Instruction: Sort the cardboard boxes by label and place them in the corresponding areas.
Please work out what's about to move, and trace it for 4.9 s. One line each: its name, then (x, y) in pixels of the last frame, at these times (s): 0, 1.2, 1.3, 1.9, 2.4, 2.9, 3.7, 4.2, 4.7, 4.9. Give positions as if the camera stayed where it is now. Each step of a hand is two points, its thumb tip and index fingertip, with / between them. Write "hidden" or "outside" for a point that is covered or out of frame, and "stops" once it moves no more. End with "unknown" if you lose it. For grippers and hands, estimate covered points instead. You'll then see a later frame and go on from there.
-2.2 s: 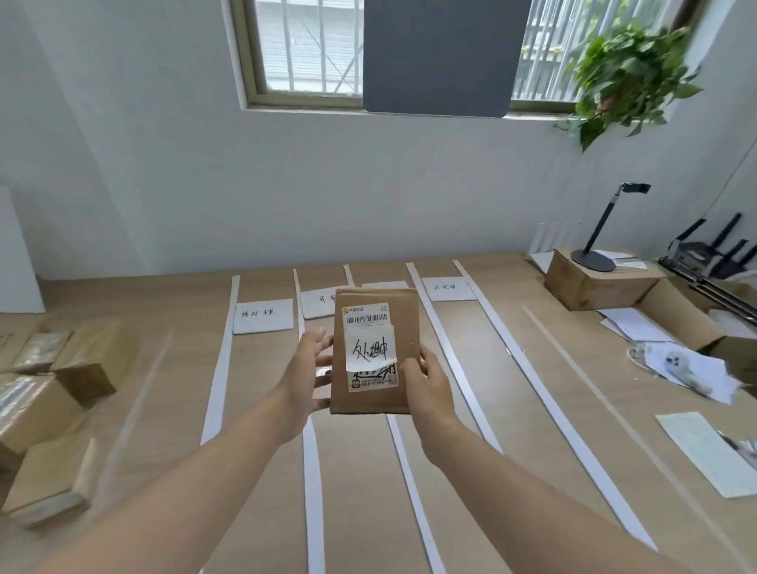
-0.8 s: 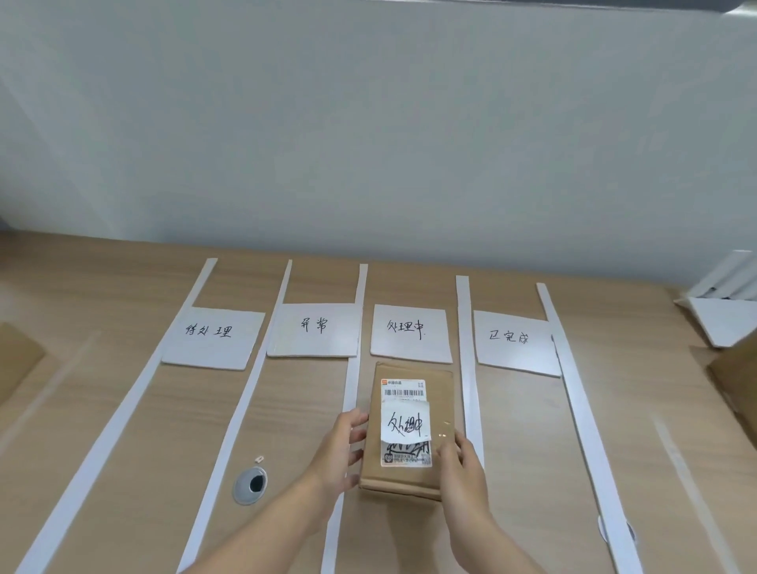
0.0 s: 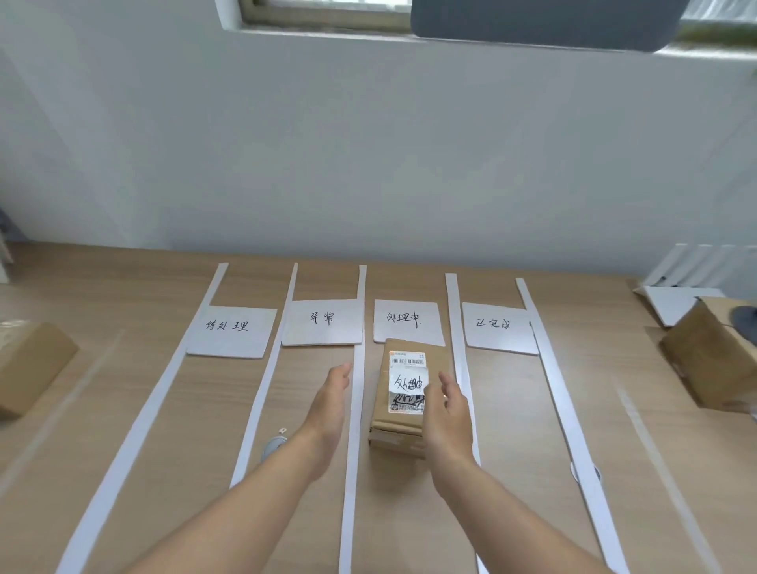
right hand: (434, 384)/(436, 368) outside outside outside outside outside unknown

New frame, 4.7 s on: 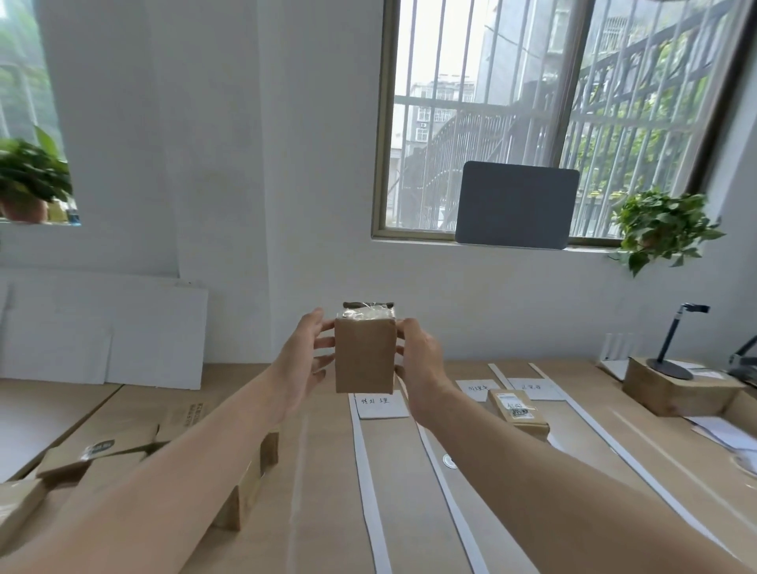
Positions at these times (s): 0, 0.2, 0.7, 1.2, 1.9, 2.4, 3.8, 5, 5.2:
small cardboard box labeled 已完成: (365, 348) (357, 345) (341, 345) (332, 338) (352, 343) (447, 378) (598, 385) (569, 400) (569, 400)
left hand: (320, 310)/(348, 324) (307, 318)/(337, 339) (287, 321)/(305, 356) (275, 325)/(315, 333) (304, 331)/(338, 337) (406, 359)/(432, 374) (573, 376)/(578, 386) (555, 402)/(567, 401) (555, 399)/(563, 400)
right hand: (396, 326)/(381, 332) (388, 329)/(373, 340) (379, 337)/(365, 337) (370, 344)/(354, 332) (384, 357)/(371, 342) (477, 396)/(465, 378) (622, 393)/(607, 385) (588, 408)/(579, 402) (587, 408)/(577, 403)

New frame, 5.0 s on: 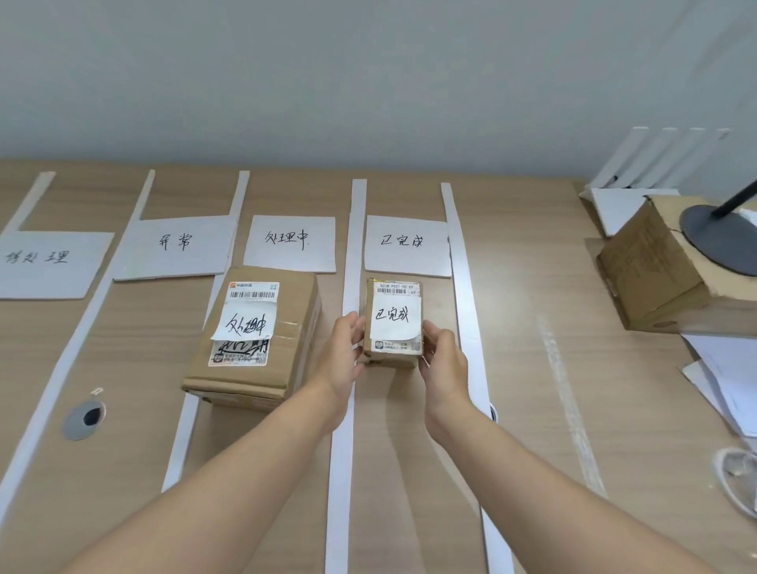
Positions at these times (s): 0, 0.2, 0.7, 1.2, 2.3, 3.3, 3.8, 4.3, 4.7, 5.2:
left hand: (356, 322)/(384, 326) (356, 317)/(382, 317) (295, 311)/(318, 294) unknown
right hand: (438, 342)/(417, 328) (438, 338)/(416, 327) (442, 325)/(418, 311) unknown

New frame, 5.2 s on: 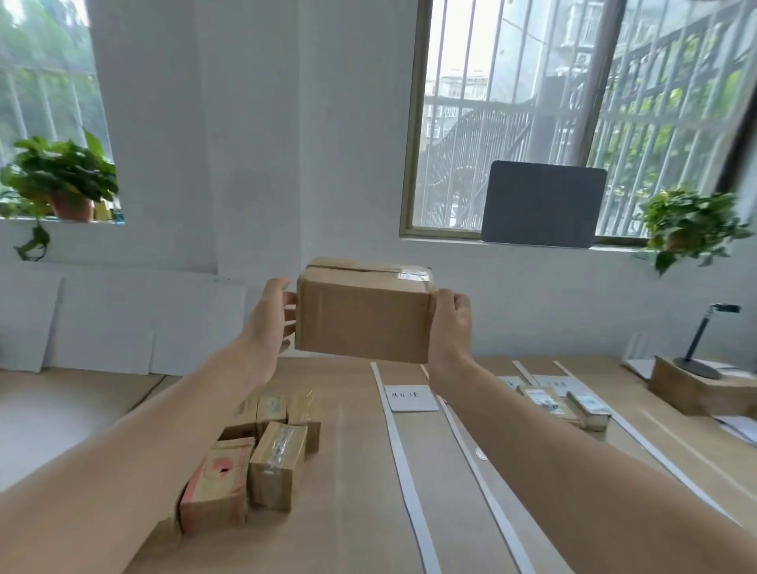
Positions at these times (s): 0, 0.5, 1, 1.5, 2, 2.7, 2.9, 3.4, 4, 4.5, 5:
long cardboard box labeled 异常: (364, 310) (370, 302) (341, 329) (333, 335) (329, 311) (334, 341) (331, 344) (360, 370) (493, 410) (526, 420) (508, 422)
left hand: (286, 278)/(313, 303) (291, 279)/(304, 310) (263, 294)/(296, 318) (255, 293)/(286, 307) (246, 298)/(291, 309) (270, 307)/(303, 313) (270, 312)/(305, 320) (303, 337)/(335, 345) (461, 388)/(479, 391) (499, 398)/(513, 407) (481, 403)/(492, 409)
right hand: (438, 293)/(431, 301) (447, 291)/(442, 305) (427, 305)/(422, 326) (407, 317)/(412, 306) (384, 331)/(393, 335) (362, 332)/(367, 318) (360, 339)/(362, 322) (387, 376)/(383, 351) (540, 418)/(527, 397) (564, 417)/(555, 412) (533, 412)/(528, 410)

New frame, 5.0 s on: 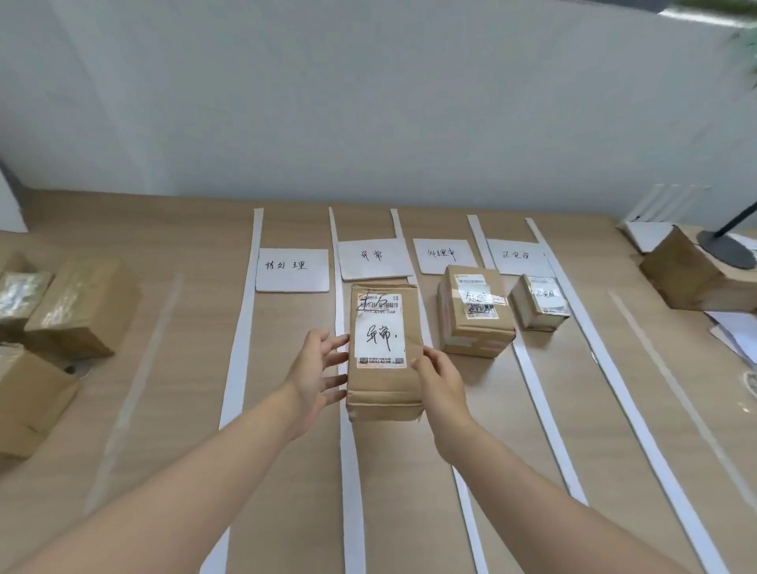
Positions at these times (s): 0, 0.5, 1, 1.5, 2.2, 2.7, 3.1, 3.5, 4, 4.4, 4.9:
long cardboard box labeled 异常: (384, 350) (380, 339) (378, 327) stops
left hand: (324, 334)/(351, 339) (342, 316)/(359, 322) (339, 300)/(344, 306) (303, 288)/(316, 282) outside/(126, 480) unknown
right hand: (413, 357)/(410, 350) (406, 331)/(402, 324) (413, 311)/(418, 304) (402, 295)/(405, 276) outside/(343, 519) unknown

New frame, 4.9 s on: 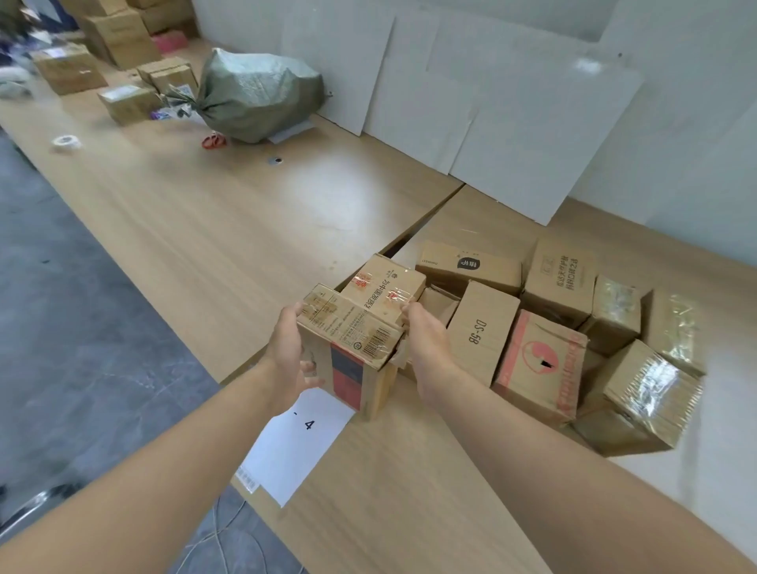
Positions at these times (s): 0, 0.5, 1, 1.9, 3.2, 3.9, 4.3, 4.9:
red and black striped box labeled 待处理: (349, 348) (324, 339) (466, 273) hidden outside outside outside outside
left hand: (299, 305)/(323, 314) (285, 319)/(329, 337) (459, 250)/(523, 281) unknown
right hand: (410, 310)/(391, 313) (381, 336)/(354, 353) (644, 332)/(573, 347) unknown

